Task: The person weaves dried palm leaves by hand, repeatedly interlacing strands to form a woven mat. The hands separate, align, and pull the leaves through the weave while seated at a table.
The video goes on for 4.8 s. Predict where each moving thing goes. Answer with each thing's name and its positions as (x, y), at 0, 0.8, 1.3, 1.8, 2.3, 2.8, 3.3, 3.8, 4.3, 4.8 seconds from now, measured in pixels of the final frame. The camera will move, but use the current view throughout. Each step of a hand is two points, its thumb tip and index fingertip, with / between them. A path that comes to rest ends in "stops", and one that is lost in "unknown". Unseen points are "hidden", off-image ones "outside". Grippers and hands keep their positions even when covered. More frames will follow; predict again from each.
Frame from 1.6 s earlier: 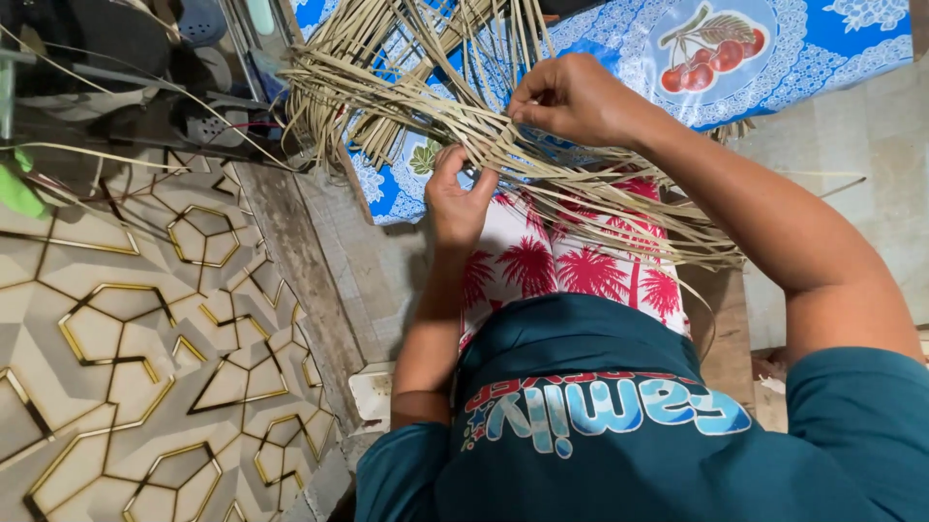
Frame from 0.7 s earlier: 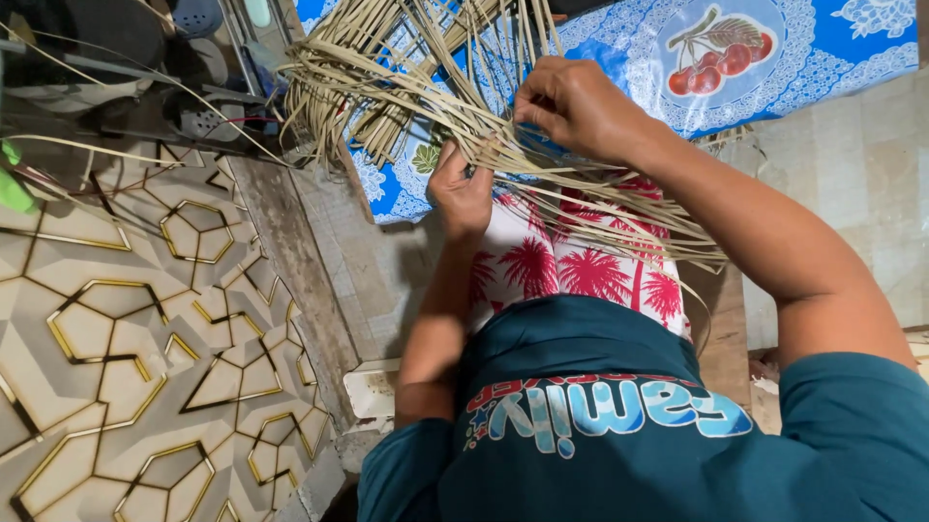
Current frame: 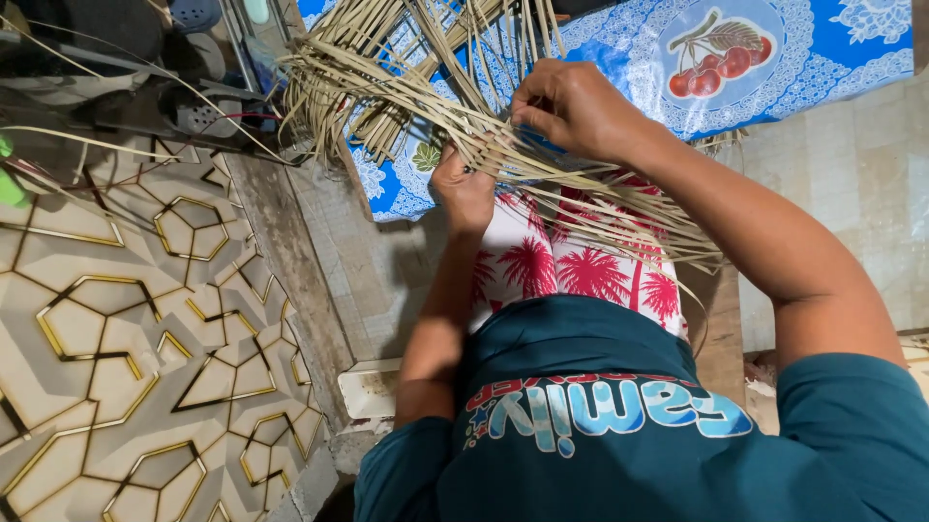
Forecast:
partly woven palm leaf piece with long loose strands: (489, 141) (490, 136) (477, 129) stops
left hand: (502, 144)/(489, 131) (483, 162)/(484, 144) (455, 148)/(460, 157) (445, 137)/(451, 153) (460, 147)/(461, 156) (450, 155)/(449, 158) (459, 160)/(456, 160) (454, 160)/(454, 161) (452, 173)/(463, 156) (452, 160)/(456, 156)
right hand: (515, 116)/(519, 116) (515, 104)/(519, 108) (503, 97)/(496, 76) (481, 186)/(491, 185) (475, 181)/(485, 177) (478, 184)/(486, 182) (489, 151)/(493, 153) (491, 189)/(500, 181) (540, 78)/(526, 70) (511, 100)/(495, 94)

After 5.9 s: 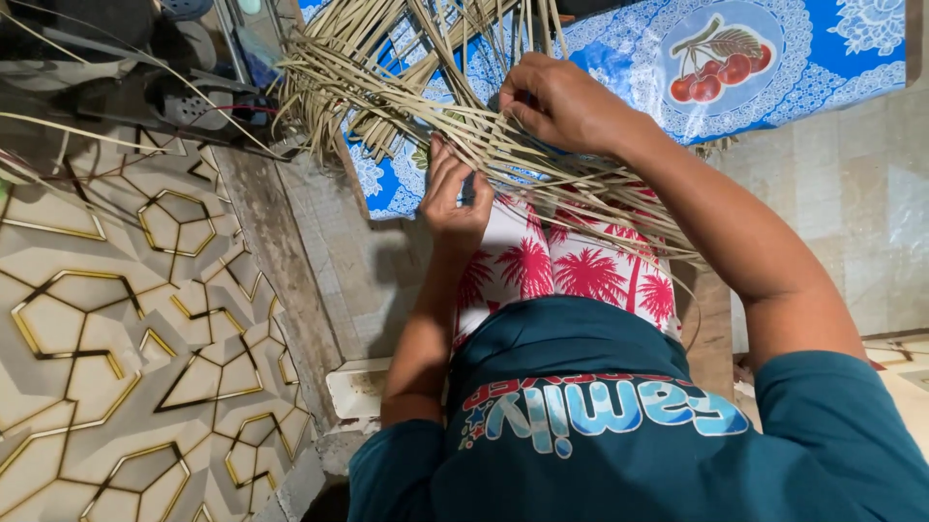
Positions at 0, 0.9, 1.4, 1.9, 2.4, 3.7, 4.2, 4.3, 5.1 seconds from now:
partly woven palm leaf piece with long loose strands: (486, 141) (475, 143) (471, 144) (469, 143) (472, 143) (468, 132) (470, 127) (470, 126) (477, 148)
left hand: (473, 174)/(479, 170) (491, 146)/(482, 137) (492, 145)/(478, 135) (495, 142)/(471, 127) (494, 142)/(479, 129) (460, 82)/(456, 108) (461, 84)/(470, 102) (462, 83)/(468, 111) (461, 102)/(480, 119)
right hand: (512, 107)/(507, 106) (502, 118)/(503, 113) (512, 109)/(507, 111) (512, 113)/(511, 112) (516, 106)/(510, 104) (466, 87)/(483, 86) (468, 62)/(487, 62) (467, 59)/(484, 61) (532, 238)/(515, 195)

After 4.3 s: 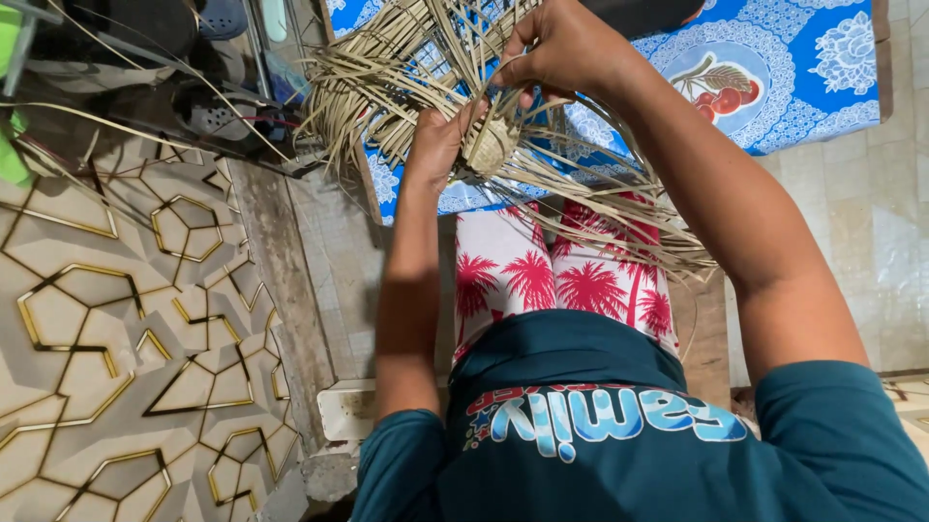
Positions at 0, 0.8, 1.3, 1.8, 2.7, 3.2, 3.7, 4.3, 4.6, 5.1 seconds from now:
partly woven palm leaf piece with long loose strands: (489, 141) (494, 161) (503, 168) stops
left hand: (484, 102)/(487, 128) (483, 118)/(499, 134) (498, 151)/(493, 162) (494, 141)/(490, 140) (492, 147)/(478, 119) (490, 144)/(472, 109) (496, 156)/(486, 126) (491, 153)/(487, 147) (495, 157)/(501, 145) (495, 162)/(489, 197)
right hand: (492, 79)/(507, 82) (542, 249)/(526, 207) (529, 156)/(527, 142) (522, 161)/(526, 167) (499, 180)/(510, 188) (519, 122)/(493, 106) (487, 137)/(489, 129) (514, 127)/(510, 133) (510, 154)/(510, 154) (518, 144)/(514, 145)

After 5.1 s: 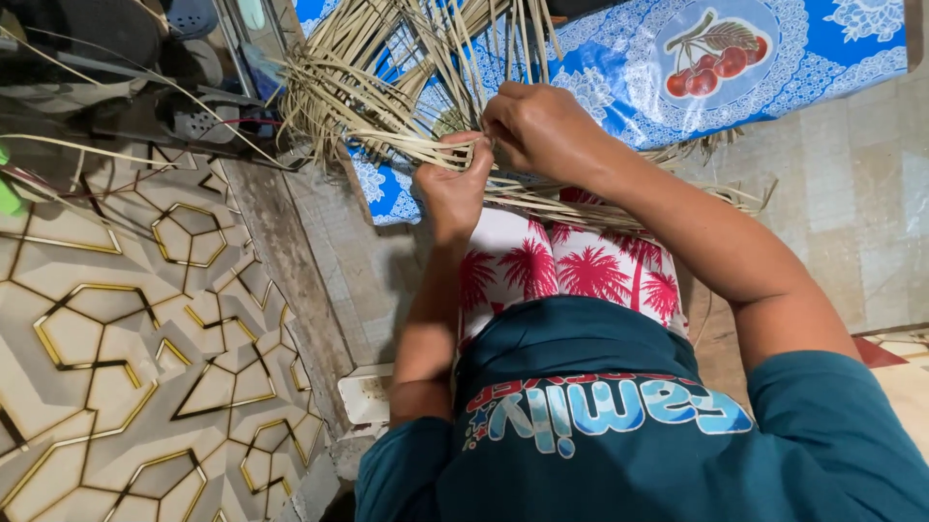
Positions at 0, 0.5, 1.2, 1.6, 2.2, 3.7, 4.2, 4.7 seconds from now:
partly woven palm leaf piece with long loose strands: (486, 160) (483, 159) (475, 164) (481, 162) (471, 160) (587, 190) (537, 197) (529, 194)
left hand: (481, 150)/(477, 188) (478, 142)/(470, 172) (466, 131)/(481, 136) (456, 125)/(481, 131) (433, 128)/(447, 122) unknown
right hand: (501, 131)/(497, 133) (502, 118)/(503, 132) (488, 163)/(487, 167) (514, 134)/(521, 94) (529, 198)/(531, 121) (638, 273)/(637, 271) (577, 263)/(575, 252) (579, 280)/(577, 236)

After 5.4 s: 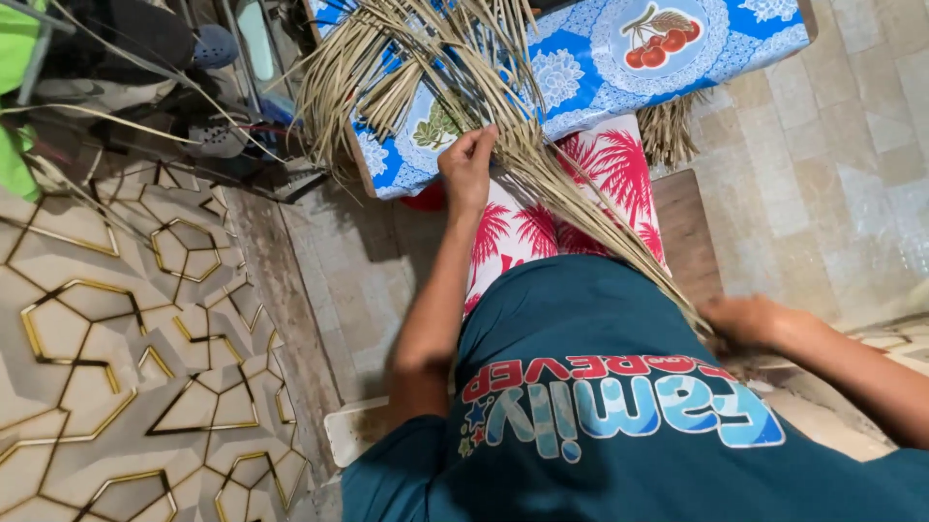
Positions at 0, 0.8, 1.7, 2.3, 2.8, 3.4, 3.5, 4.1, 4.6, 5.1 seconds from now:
left hand: (493, 130)/(499, 129) (488, 134)/(495, 139) (486, 135)/(485, 135) (483, 139)/(479, 142) (481, 139)/(480, 144) (477, 140)/(479, 149) (474, 140)/(478, 150) (469, 140)/(477, 152) (493, 139)/(491, 146) (474, 132)/(488, 143)
right hand: (719, 351)/(704, 327) (529, 170)/(533, 153) (530, 194)/(529, 175) (537, 200)/(535, 190) stops

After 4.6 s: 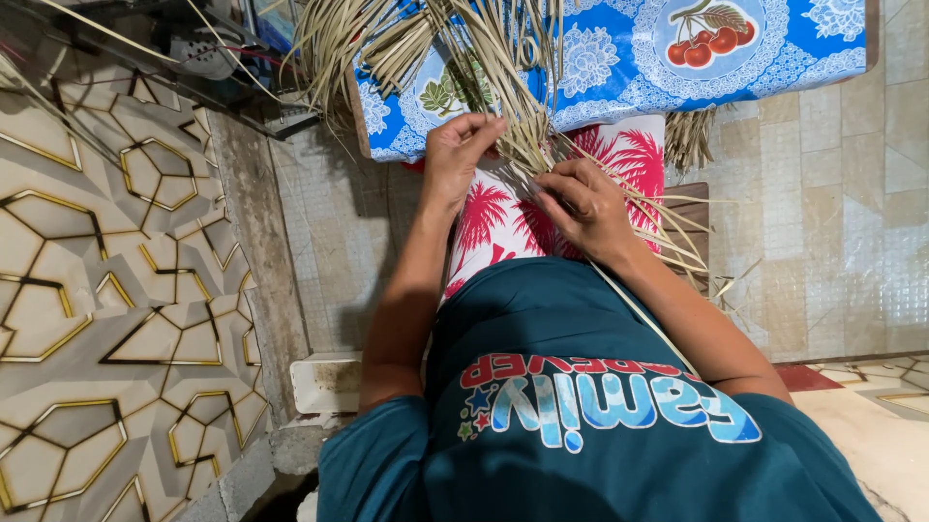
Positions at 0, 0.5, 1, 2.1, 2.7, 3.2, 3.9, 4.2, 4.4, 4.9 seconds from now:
left hand: (502, 120)/(499, 127) (483, 109)/(496, 123) (494, 121)/(494, 129) (510, 128)/(504, 135) (510, 127)/(502, 134) (516, 120)/(508, 120) (532, 109)/(523, 113) (534, 111)/(519, 119) (533, 106)/(496, 133) (522, 103)/(517, 105)
right hand: (540, 192)/(538, 181) (540, 192)/(541, 181) (540, 192)/(540, 181) (537, 195)/(537, 185) (536, 196)/(536, 186) (537, 197)/(536, 187) (534, 199)/(536, 184) (534, 199)/(536, 184) (534, 200)/(536, 184) (628, 100)/(606, 126)

